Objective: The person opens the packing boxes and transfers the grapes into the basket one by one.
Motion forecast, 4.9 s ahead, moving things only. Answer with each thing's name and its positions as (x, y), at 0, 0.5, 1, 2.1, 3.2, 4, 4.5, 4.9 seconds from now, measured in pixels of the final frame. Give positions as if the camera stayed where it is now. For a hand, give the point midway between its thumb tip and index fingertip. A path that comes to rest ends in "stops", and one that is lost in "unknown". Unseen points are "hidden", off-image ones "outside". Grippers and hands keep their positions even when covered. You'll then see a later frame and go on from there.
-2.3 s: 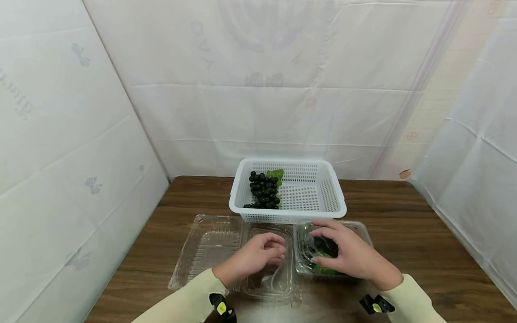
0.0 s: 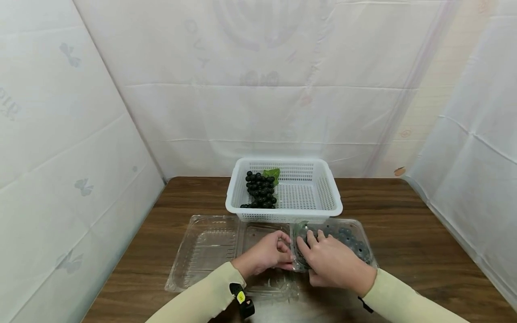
right hand: (299, 253) (299, 251) (298, 253) (295, 253) (298, 257) (338, 258) (346, 256) (346, 256)

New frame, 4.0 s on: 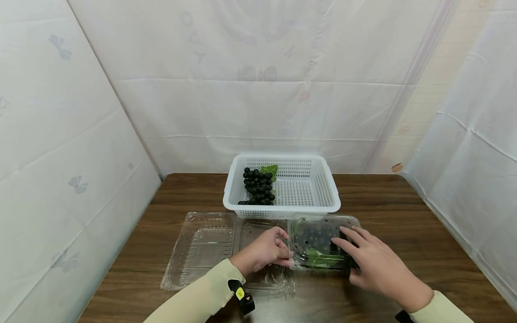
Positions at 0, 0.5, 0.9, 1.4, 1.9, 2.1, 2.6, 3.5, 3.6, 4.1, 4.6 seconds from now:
clear plastic clamshell box: (327, 243) (327, 243) (327, 243) (328, 246) (333, 248) (335, 246) (344, 246) (373, 244) (377, 243) (386, 241) (380, 241)
bunch of dark grapes with green leaves: (326, 246) (326, 246) (326, 246) (326, 246) (333, 256) (336, 259) (347, 265) (377, 267) (380, 267) (388, 266) (375, 267)
left hand: (284, 248) (286, 248) (286, 249) (287, 252) (287, 257) (289, 260) (300, 265) (329, 269) (333, 269) (339, 263) (324, 250)
right hand: (337, 254) (344, 252) (344, 252) (349, 248) (356, 220) (358, 208) (366, 198) (396, 189) (399, 189) (410, 185) (415, 198)

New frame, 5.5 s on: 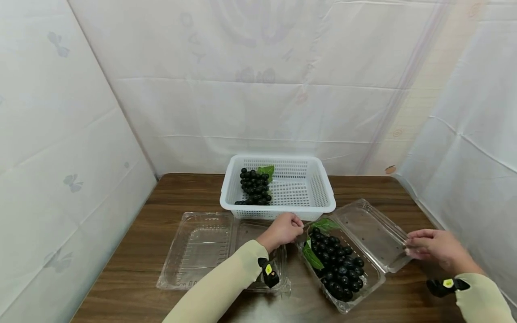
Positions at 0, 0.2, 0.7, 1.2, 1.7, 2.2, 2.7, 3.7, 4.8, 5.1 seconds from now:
clear plastic clamshell box: (354, 252) (354, 254) (354, 254) (351, 256) (350, 255) (345, 256) stops
bunch of dark grapes with green leaves: (336, 262) (334, 261) (335, 262) (335, 262) (332, 261) (323, 258) (317, 256) stops
left hand: (297, 231) (296, 230) (288, 231) (294, 257) (298, 257) (290, 251) (284, 245) stops
right hand: (401, 242) (400, 248) (395, 236) (354, 240) (347, 246) (342, 251) (340, 254) (313, 247) (306, 243) (307, 243)

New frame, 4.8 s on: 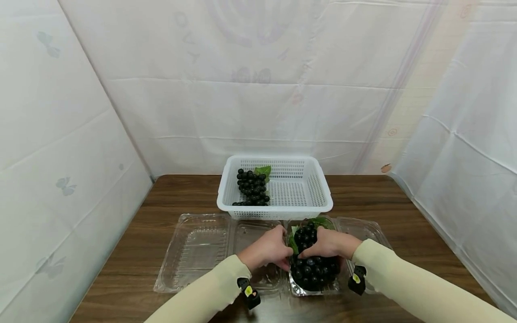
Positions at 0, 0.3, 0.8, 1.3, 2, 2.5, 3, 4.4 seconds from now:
bunch of dark grapes with green leaves: (313, 257) (313, 257) (313, 256) (313, 255) (313, 253) (319, 253) (323, 254) (328, 238)
right hand: (304, 243) (305, 243) (304, 244) (304, 244) (306, 239) (307, 237) (309, 235) (312, 220)

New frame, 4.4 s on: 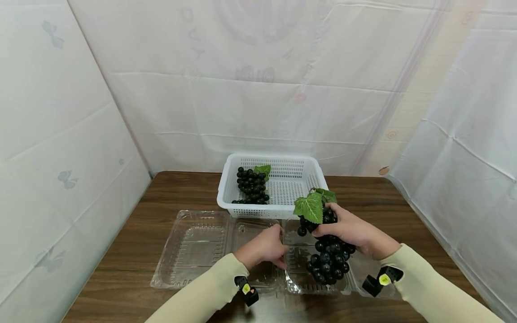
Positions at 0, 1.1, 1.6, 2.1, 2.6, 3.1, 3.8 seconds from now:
bunch of dark grapes with green leaves: (327, 238) (326, 211) (322, 200) (314, 191) (312, 185) (309, 179) (305, 172)
right hand: (312, 219) (315, 191) (310, 182) (308, 172) (306, 166) (304, 160) (301, 154)

